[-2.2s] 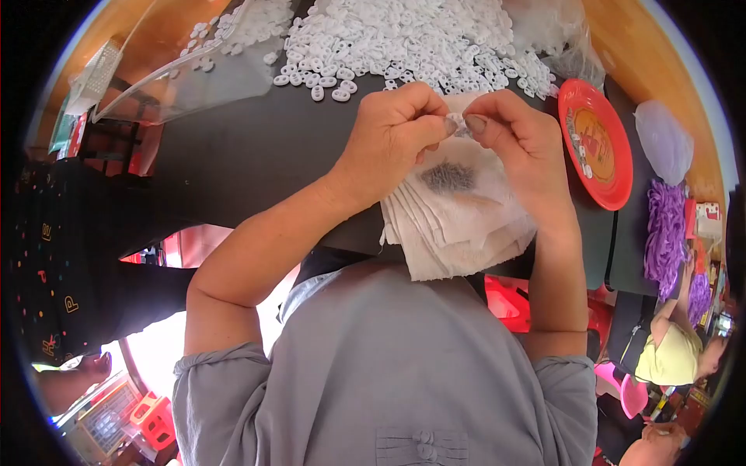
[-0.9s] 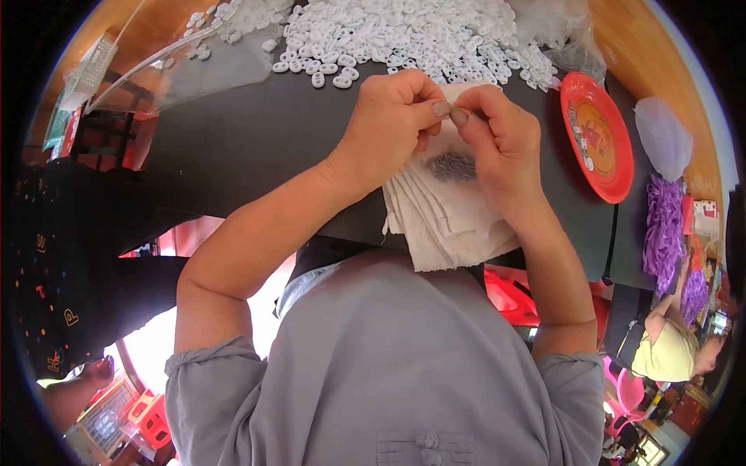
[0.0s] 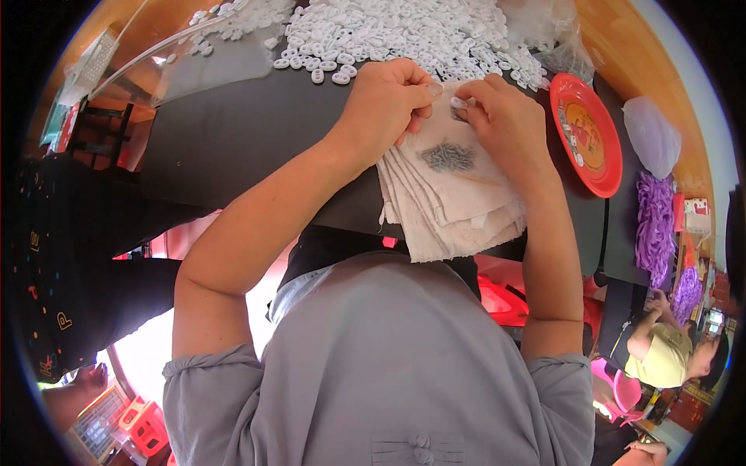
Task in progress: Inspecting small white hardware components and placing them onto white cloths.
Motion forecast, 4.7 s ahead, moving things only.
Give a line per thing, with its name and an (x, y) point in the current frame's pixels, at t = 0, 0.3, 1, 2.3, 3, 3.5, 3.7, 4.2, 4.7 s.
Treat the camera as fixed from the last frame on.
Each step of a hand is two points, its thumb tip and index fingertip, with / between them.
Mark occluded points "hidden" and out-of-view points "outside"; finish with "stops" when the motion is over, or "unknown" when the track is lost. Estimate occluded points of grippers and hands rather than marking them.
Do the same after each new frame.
small white plastic cord-lock piece: (458, 103) (466, 94) (485, 143) (497, 142) (494, 143) (491, 107) (488, 89) (489, 83) (489, 66)
left hand: (436, 89)/(430, 99) (438, 91)/(432, 101) (439, 85)/(435, 95) (442, 91)/(438, 103) (438, 93)/(435, 102) (436, 87)/(431, 94) (451, 83)/(445, 92) (471, 84)/(466, 92) (479, 69)/(473, 77)
right hand: (471, 105)/(467, 97) (473, 98)/(469, 91) (499, 140)/(494, 136) (508, 145)/(498, 132) (510, 149)/(504, 135) (502, 117)/(503, 116) (498, 88)/(490, 94) (503, 82)/(492, 90) (500, 64)/(492, 73)

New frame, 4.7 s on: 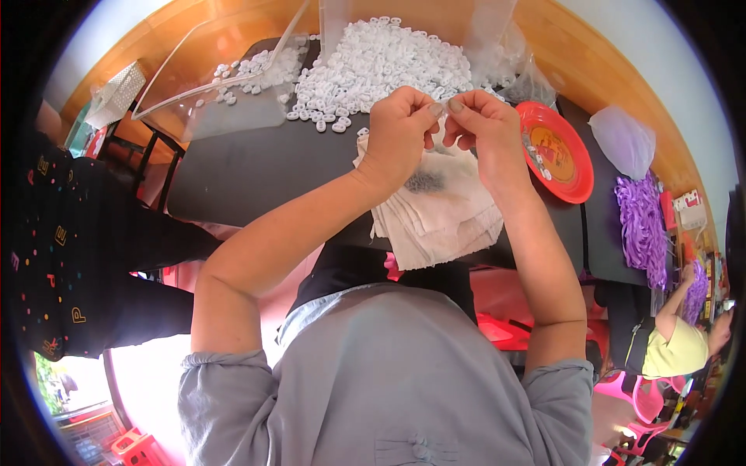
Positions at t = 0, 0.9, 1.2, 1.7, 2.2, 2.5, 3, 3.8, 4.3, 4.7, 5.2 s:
small white plastic cord-lock piece: (445, 105) (445, 119) (445, 120) (442, 130) (440, 130) (439, 130) (445, 112) (438, 121) (456, 111) (453, 113) (452, 120)
left hand: (438, 108)/(434, 116) (443, 128)/(438, 116) (446, 131)/(444, 116) (451, 143)/(444, 124) (449, 141)/(439, 126) (450, 139)/(437, 125) (440, 120)/(438, 116) (433, 126)/(436, 132) (428, 121)/(429, 129) (433, 124)/(432, 131) unknown
right hand: (453, 101)/(449, 110) (456, 113)/(449, 123) (456, 116)/(449, 130) (454, 120)/(448, 138) (454, 122)/(447, 140) (452, 125)/(442, 140) (456, 112)/(451, 122) (444, 120)/(445, 125) (466, 111)/(462, 115) (460, 112)/(456, 116) (458, 118)/(455, 113)

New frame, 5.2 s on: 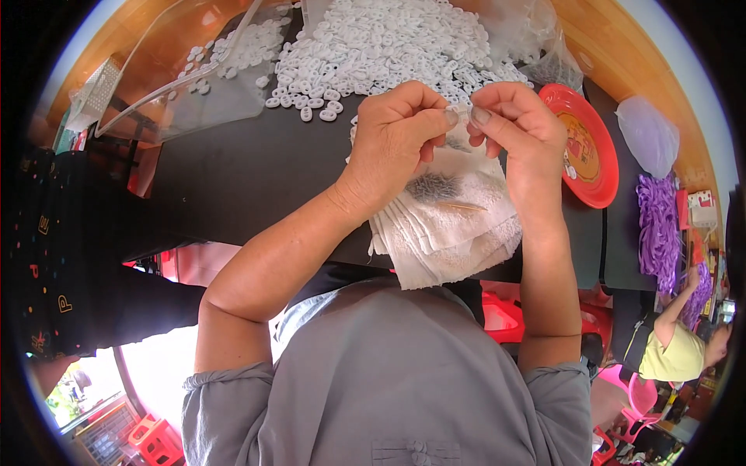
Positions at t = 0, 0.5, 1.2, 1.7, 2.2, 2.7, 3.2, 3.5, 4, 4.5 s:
small white plastic cord-lock piece: (471, 111) (469, 112) (448, 111) (472, 103) (471, 106) (464, 108) (458, 108) (456, 105) (456, 112) (460, 111)
right hand: (479, 110)/(475, 102) (476, 115)/(474, 114) (461, 116)/(457, 111) (482, 109)/(473, 87) (479, 112)/(470, 89) (473, 113)/(466, 92) (477, 105)/(465, 100) (481, 103)/(469, 103) (469, 110)/(462, 115) (472, 106)/(465, 116)

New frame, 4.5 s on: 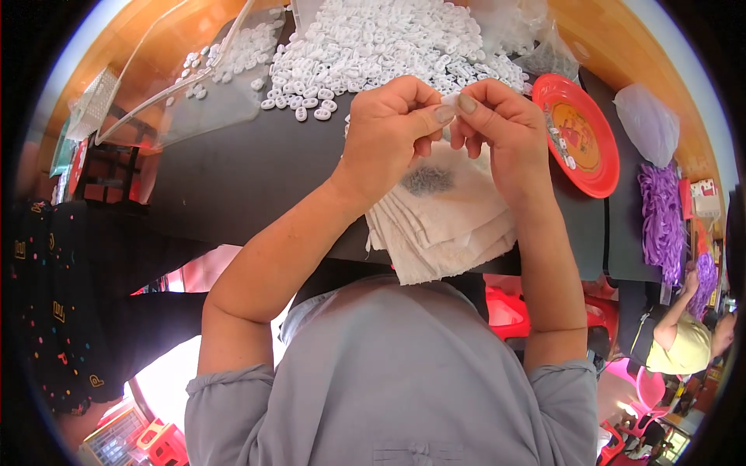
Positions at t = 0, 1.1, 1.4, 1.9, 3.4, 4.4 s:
left hand: (449, 109)/(440, 117) (440, 97)/(439, 95) (440, 107)/(444, 106) (443, 111)/(449, 110) (440, 115)/(434, 93) (371, 108)/(366, 100)
right hand: (462, 96)/(457, 108) (489, 93)/(498, 101) (488, 105)/(497, 106) (487, 103)/(496, 105) (470, 103)/(463, 113) (467, 126)/(467, 118)

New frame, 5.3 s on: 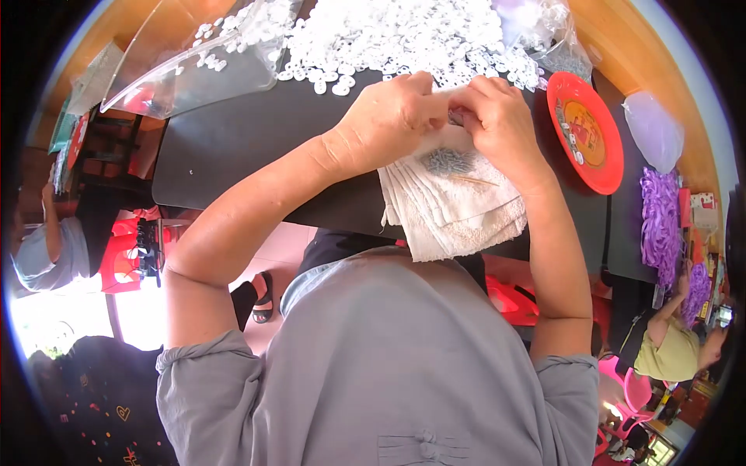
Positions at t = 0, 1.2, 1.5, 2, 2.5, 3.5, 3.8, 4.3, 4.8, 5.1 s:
small white plastic insert with a hole: hidden hidden hidden hidden (413, 117) (450, 91) stops
left hand: (423, 117)/(430, 117) (451, 114)/(452, 122) (454, 113)/(452, 120) (451, 110)/(451, 117) (383, 37)/(386, 45) (440, 92)/(441, 98) (443, 93)/(444, 96) (445, 95)/(444, 98) stops
right hand: (467, 113)/(463, 109) (471, 121)/(470, 112) (468, 123)/(461, 104) (476, 113)/(471, 100) (478, 103)/(477, 97) (467, 103)/(465, 95) (466, 102)/(465, 92) (469, 99)/(468, 94) (466, 102)/(468, 97) (469, 104)/(464, 100)

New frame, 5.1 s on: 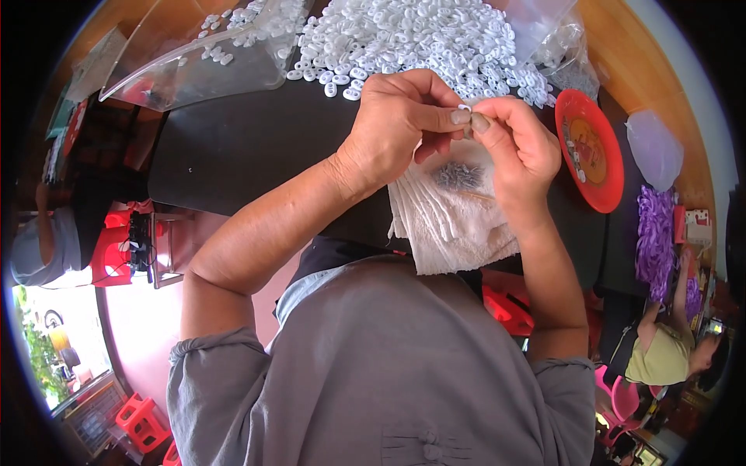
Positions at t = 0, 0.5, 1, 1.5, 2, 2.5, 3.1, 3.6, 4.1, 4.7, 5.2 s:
left hand: (464, 111)/(458, 111) (453, 102)/(454, 108) (460, 122)/(455, 115) (455, 96)/(451, 99) (457, 100)/(456, 100) (458, 105)/(457, 103) (457, 105)/(455, 103) (457, 111)/(457, 106) (457, 109)/(455, 111) stops
right hand: (484, 119)/(480, 114) (494, 109)/(494, 104) (498, 106)/(497, 99) (487, 110)/(482, 107) (485, 107)/(483, 103) (481, 108)/(480, 105) (482, 111)/(484, 109) (476, 112)/(477, 111) (473, 113)/(473, 113) (467, 117)/(468, 119) (490, 116)/(491, 113)

